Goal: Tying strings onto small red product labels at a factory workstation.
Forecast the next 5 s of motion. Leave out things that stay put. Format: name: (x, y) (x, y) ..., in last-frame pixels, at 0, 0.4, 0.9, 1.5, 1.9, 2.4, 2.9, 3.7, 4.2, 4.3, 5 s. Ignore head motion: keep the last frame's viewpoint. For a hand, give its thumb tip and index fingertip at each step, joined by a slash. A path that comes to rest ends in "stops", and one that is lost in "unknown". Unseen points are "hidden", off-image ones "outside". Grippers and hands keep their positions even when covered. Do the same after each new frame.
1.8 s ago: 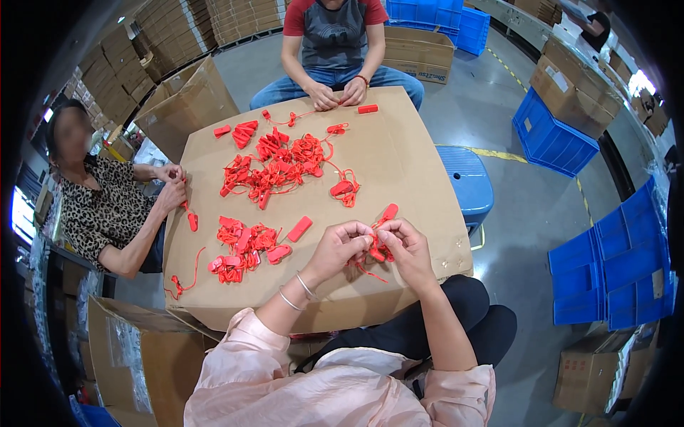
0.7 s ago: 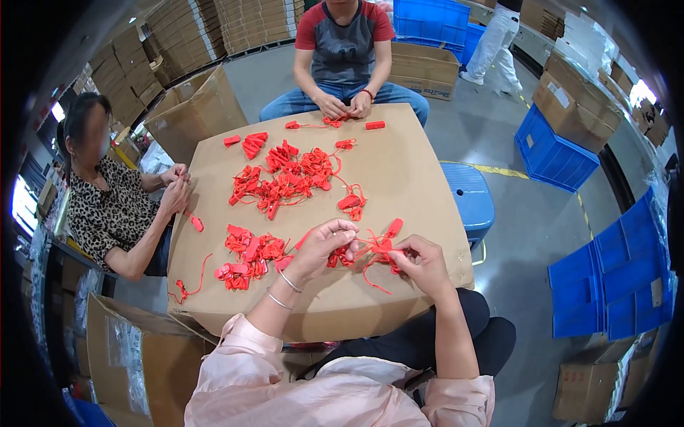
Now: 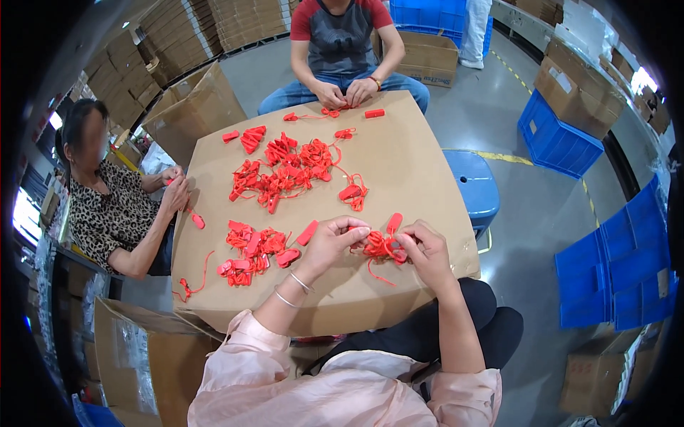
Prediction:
red rectangular label: (360, 235) (366, 222) (378, 181) (444, 182) (434, 160) (418, 182) (402, 229) (405, 213) (378, 216) (348, 242) (328, 240)
red plastic piece with string: (379, 244) (391, 236) (404, 209) (386, 214) (365, 233) (400, 245) (397, 239) (398, 226) (387, 232) (366, 269) (353, 291)
left hand: (364, 230)/(368, 228) (372, 222)/(378, 220) (377, 173)/(389, 174) (365, 184)/(376, 177) (358, 202)/(373, 199) (392, 235)/(404, 227) (381, 226)/(390, 216) (395, 214)/(392, 192) (357, 226)/(363, 206) (327, 251)/(335, 231) (309, 239)/(317, 238)
right hand: (401, 236)/(400, 237) (411, 226)/(415, 224) (439, 208)/(438, 198) (465, 182)/(461, 179) (451, 168)/(456, 162) (435, 185)/(438, 185) (414, 221)/(416, 220) (418, 221)/(416, 208) (372, 280)/(372, 265) (374, 298)/(369, 280) (358, 289)/(360, 283)

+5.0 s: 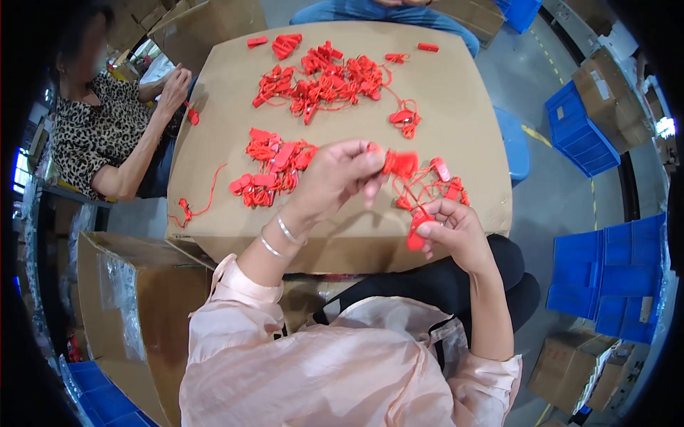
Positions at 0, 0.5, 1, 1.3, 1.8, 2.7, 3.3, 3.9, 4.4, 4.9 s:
red rectangular label: (401, 162) (406, 241) (391, 246) (269, 141) hidden hidden hidden hidden hidden hidden
red plastic piece with string: (417, 226) (423, 227) (396, 243) (277, 153) hidden hidden hidden hidden hidden hidden
red rectangular label: (354, 151) (354, 151) (354, 151) (354, 151) (354, 149) (332, 136) (362, 146) (378, 158) (387, 159) (390, 158)
left hand: (378, 157)/(385, 158) (401, 240)/(401, 233) (388, 238)/(387, 238) (278, 154)/(279, 149) (350, 158)/(344, 146) (326, 131)/(320, 126) (354, 143)/(352, 137) (368, 157)/(367, 147) (376, 160)/(375, 151) (381, 161)/(382, 147)
right hand: (418, 225)/(418, 219) (428, 207)/(428, 208) (400, 234)/(400, 225) (416, 225)/(412, 220) (452, 186)/(451, 181) (411, 187)/(406, 183) (404, 183)/(407, 181) (407, 186)/(408, 185) (413, 186)/(415, 184) (421, 179)/(419, 179)

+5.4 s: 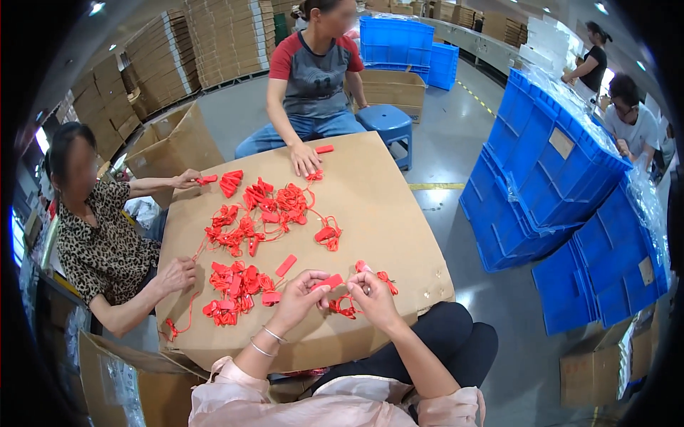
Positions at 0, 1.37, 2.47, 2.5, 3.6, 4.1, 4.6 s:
red rectangular label: (327, 283) (335, 289) (332, 285) (334, 285) (342, 275) (356, 272) (338, 269)
red plastic piece with string: (346, 297) (350, 295) (352, 280) (355, 279) (335, 296) (347, 305) (338, 289)
left hand: (324, 285)/(329, 275) (333, 291)/(341, 281) (330, 290)/(339, 277) (331, 289)/(340, 276) (327, 270)/(324, 277) (344, 289)/(347, 292) (327, 258)/(333, 260)
right hand: (349, 283)/(348, 284) (352, 292)/(353, 288) (340, 295)/(346, 291) (341, 294)/(347, 290) (363, 273)/(359, 270) (357, 273)/(356, 272) (353, 266)/(351, 267)

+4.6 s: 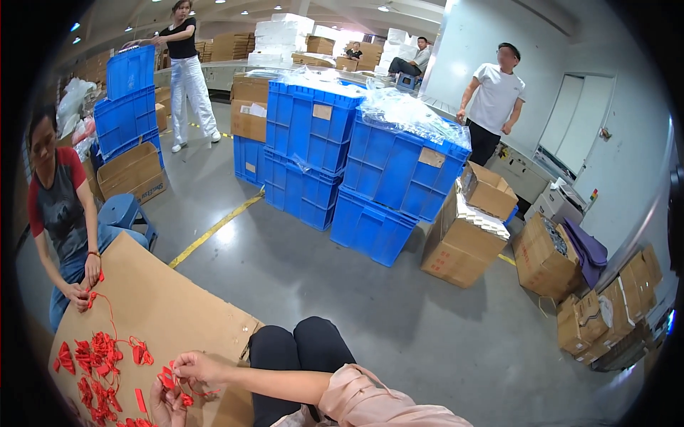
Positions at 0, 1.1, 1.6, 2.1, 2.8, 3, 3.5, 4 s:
red rectangular label: (168, 380) (178, 389) (179, 389) (187, 393) (186, 392) (186, 394) (200, 398) (179, 400)
red plastic piece with string: (184, 395) (188, 393) (189, 394) (192, 396) (192, 399) (193, 403) (200, 408) (178, 397)
left hand: (154, 379)/(159, 376) (166, 379)/(171, 381) (167, 379)/(172, 381) (174, 383)/(174, 386) (175, 385)/(175, 386) (173, 386)/(175, 387) (182, 387)/(185, 394) (153, 384)/(159, 392)
right hand: (174, 370)/(174, 371) (180, 382)/(180, 378) (181, 383)/(180, 379) (180, 381)/(179, 379) (181, 380)/(179, 378) (180, 384)/(180, 381) (178, 379)/(180, 378) (181, 393)/(181, 391)

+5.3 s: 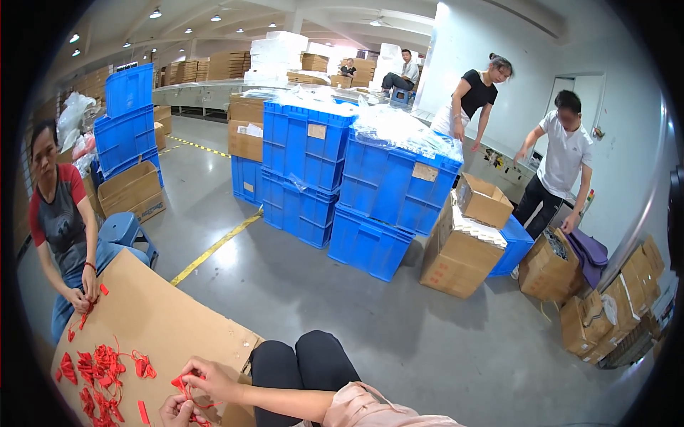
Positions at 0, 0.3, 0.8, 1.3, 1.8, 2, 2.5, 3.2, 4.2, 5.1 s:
red rectangular label: (180, 382) (187, 390) (187, 386) (181, 380) (181, 387) (181, 389) (158, 374) (144, 372) outside hidden
red plastic piece with string: (195, 411) (185, 411) (190, 394) (185, 391) (190, 395) (193, 396) (177, 378) (166, 391) outside hidden
left hand: (190, 403)/(191, 398) (171, 398)/(171, 398) (183, 390)/(178, 382) (180, 387)/(176, 384) (185, 394)/(177, 382) (183, 392)/(179, 383) (161, 374)/(158, 365) (146, 379)/(142, 367) outside (147, 418)/(141, 416)
right hand: (185, 380)/(185, 374) (186, 378)/(183, 378) (188, 379)/(186, 376) (188, 383)/(181, 377) (189, 384)/(183, 379) (190, 386)/(185, 381) (200, 398)/(193, 395) (185, 409)/(176, 394) (203, 422)/(197, 418) (221, 403)/(215, 400)

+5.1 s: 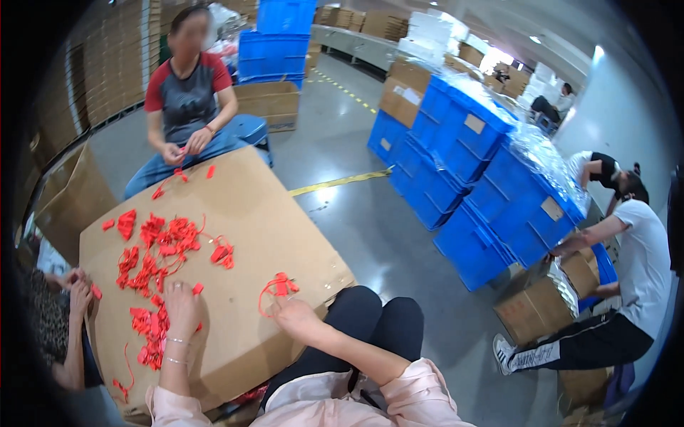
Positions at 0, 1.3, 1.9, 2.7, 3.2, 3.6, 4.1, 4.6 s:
red rectangular label: (197, 289) (272, 291) (277, 299) (279, 297) (281, 300) (282, 297) (275, 301) (276, 298)
left hand: (194, 296)/(189, 292) (267, 295)/(270, 285) (276, 298)/(280, 290) (278, 299)/(283, 290) (281, 301)/(287, 294) (284, 300)/(289, 295) (275, 300)/(279, 295) (277, 298)/(280, 294)
right hand: (283, 317)/(278, 312) (292, 296)/(291, 291) (292, 297)/(290, 292) (297, 297)/(295, 292) (295, 299)/(295, 295) (295, 303)/(294, 297) (291, 304)/(289, 297) (289, 301)/(291, 297)

